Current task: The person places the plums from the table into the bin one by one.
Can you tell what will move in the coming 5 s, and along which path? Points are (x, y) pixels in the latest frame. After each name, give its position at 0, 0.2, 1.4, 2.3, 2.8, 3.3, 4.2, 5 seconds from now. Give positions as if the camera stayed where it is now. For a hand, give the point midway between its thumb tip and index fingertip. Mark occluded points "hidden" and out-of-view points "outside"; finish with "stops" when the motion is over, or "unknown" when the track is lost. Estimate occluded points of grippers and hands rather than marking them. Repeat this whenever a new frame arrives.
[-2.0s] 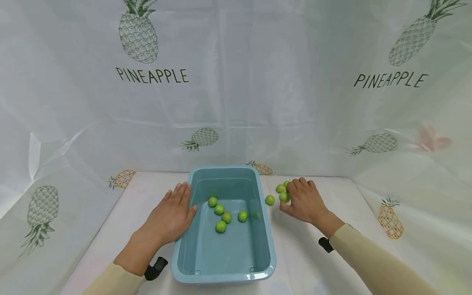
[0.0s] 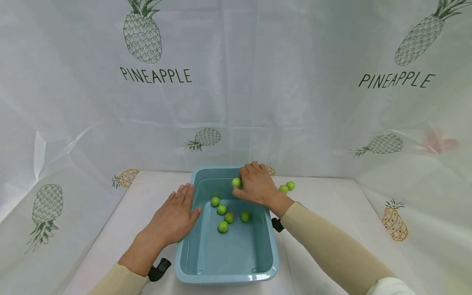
green plum: (237, 183) (236, 183) (236, 203) stops
green plum: (272, 201) (272, 201) (272, 201) (272, 201) (271, 201) (282, 191) (288, 182) (242, 191)
right hand: (240, 186) (239, 185) (270, 175) (278, 201) (278, 201) (289, 195) (295, 185) (247, 195)

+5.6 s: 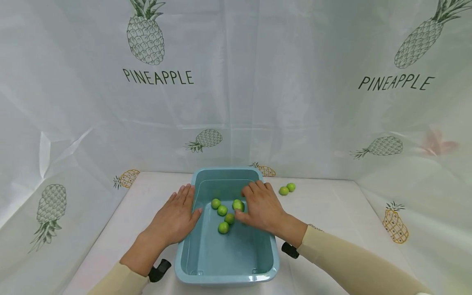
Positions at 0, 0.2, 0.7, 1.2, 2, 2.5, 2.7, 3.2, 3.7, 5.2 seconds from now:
green plum: (239, 206) (233, 224) stops
green plum: (291, 187) (291, 187) (291, 187) (291, 187) (288, 187) (291, 189) (297, 187) (300, 185) (297, 182) (240, 184)
right hand: (242, 207) (242, 206) (258, 188) (299, 183) (297, 188) (300, 191) (305, 190) (308, 190) (305, 187) (246, 188)

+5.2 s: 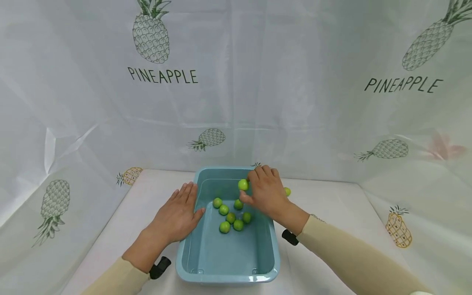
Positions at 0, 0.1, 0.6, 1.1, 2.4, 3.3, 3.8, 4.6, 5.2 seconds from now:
green plum: (243, 184) (242, 187) (240, 191) (238, 220) stops
green plum: (287, 192) (287, 192) (287, 192) (287, 192) (287, 192) (286, 192) (291, 189) (263, 180) (241, 185)
right hand: (249, 189) (247, 191) (244, 195) (247, 193) (293, 195) (295, 195) (298, 194) (269, 184) (245, 189)

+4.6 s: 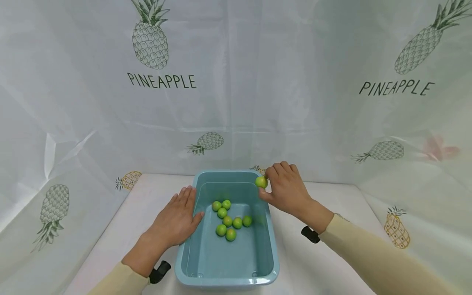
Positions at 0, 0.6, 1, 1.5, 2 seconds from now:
green plum: (261, 182) (240, 187) (239, 189) (244, 206) (244, 206)
right hand: (267, 186) (244, 192) (244, 193) (251, 189) unknown

